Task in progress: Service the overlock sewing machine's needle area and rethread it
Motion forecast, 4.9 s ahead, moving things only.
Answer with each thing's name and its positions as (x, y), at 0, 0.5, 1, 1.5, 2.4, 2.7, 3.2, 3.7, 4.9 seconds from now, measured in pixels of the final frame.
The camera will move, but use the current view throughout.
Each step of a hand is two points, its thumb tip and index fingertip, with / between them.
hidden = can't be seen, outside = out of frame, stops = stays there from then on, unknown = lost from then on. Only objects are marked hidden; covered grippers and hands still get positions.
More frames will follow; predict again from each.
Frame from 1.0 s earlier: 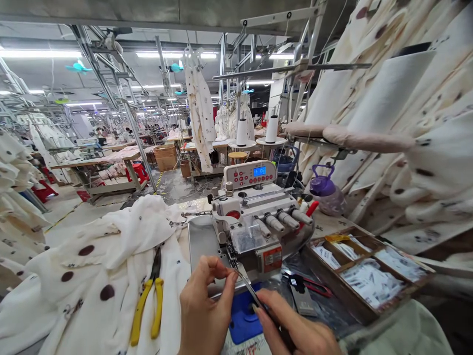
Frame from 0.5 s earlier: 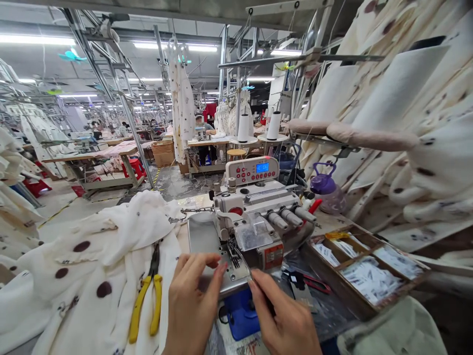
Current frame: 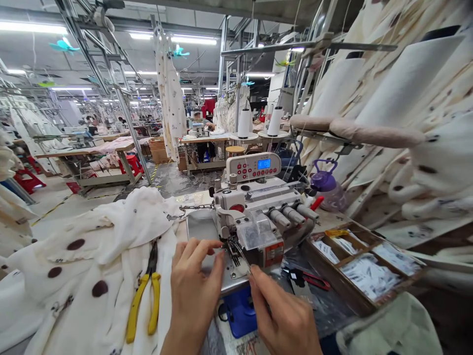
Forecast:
metal tweezers: (248, 263) (243, 258) (244, 266) (243, 259) (239, 258) stops
left hand: (219, 251)/(222, 248) (214, 259)/(218, 259) (219, 238)/(222, 237) (217, 236)/(215, 241) (211, 255)/(210, 257) (213, 254)/(212, 255) (215, 253)/(213, 254) (220, 251)/(220, 249) (224, 247)/(218, 224)
right hand: (259, 283)/(249, 268) (254, 277)/(246, 265) (256, 289)/(249, 275) (251, 281)/(244, 268) (254, 281)/(241, 277) (251, 279)/(240, 278) (248, 277)/(240, 278) (249, 280)/(238, 277) (247, 279)/(236, 273)

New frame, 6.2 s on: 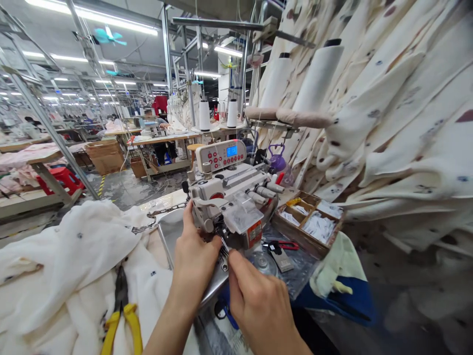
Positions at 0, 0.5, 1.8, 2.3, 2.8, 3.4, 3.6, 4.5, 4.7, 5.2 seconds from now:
left hand: (214, 237)/(193, 202) (213, 236)/(182, 203) (214, 238)/(188, 207) (215, 237)/(190, 206) (215, 237)/(190, 206) (214, 237)/(188, 207) (213, 236)/(187, 208) (213, 237)/(188, 207) stops
right hand: (238, 267)/(227, 253) (239, 264)/(228, 252) (238, 266)/(226, 252) (241, 267)/(229, 250) (240, 268)/(228, 249) (249, 273)/(233, 257) (248, 271)/(233, 258) (249, 270)/(232, 253) (248, 268)/(231, 252) (246, 267)/(231, 256)

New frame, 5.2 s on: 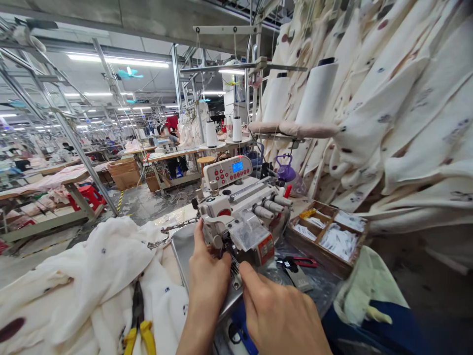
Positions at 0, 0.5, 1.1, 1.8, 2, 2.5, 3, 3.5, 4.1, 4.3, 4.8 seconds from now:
right hand: (258, 286)/(242, 273) (259, 286)/(243, 272) (258, 287)/(243, 271) (258, 287)/(241, 260) (258, 284)/(241, 260) (258, 287)/(239, 263) (254, 285)/(237, 267) (255, 288)/(238, 265) stops

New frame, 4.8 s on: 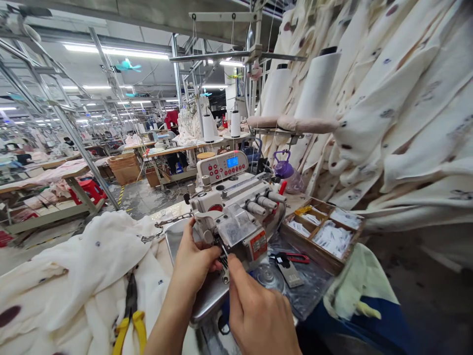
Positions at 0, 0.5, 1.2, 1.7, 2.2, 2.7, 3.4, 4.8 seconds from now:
metal tweezers: (226, 254) (231, 263) stops
right hand: (242, 282)/(227, 257) (248, 289)/(233, 267) (250, 292)/(234, 272) (250, 283)/(235, 269) (250, 283)/(235, 269) (248, 285)/(232, 267) (246, 280)/(232, 268) (248, 280)/(234, 274)

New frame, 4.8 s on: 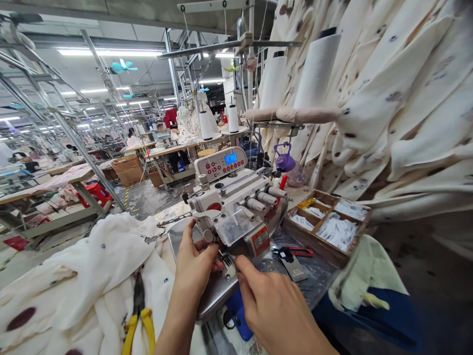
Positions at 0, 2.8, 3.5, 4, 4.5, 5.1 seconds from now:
metal tweezers: (233, 259) hidden (325, 220) stops
yellow-handled screwdriver: (305, 203) (305, 203) (305, 203) (305, 203) (305, 203) (332, 256)
left hand: (217, 245)/(197, 219) (221, 246)/(199, 223) (220, 252)/(199, 219) (222, 244)/(199, 221) (221, 240)/(206, 234) (224, 246)/(205, 222)

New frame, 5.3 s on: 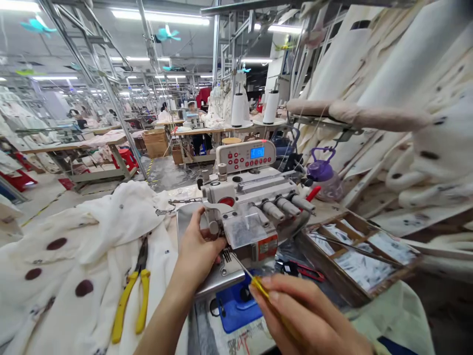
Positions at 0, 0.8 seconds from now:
yellow-handled screwdriver: (260, 288) (261, 275)
right hand: (266, 301)/(263, 298) (260, 273)/(256, 270)

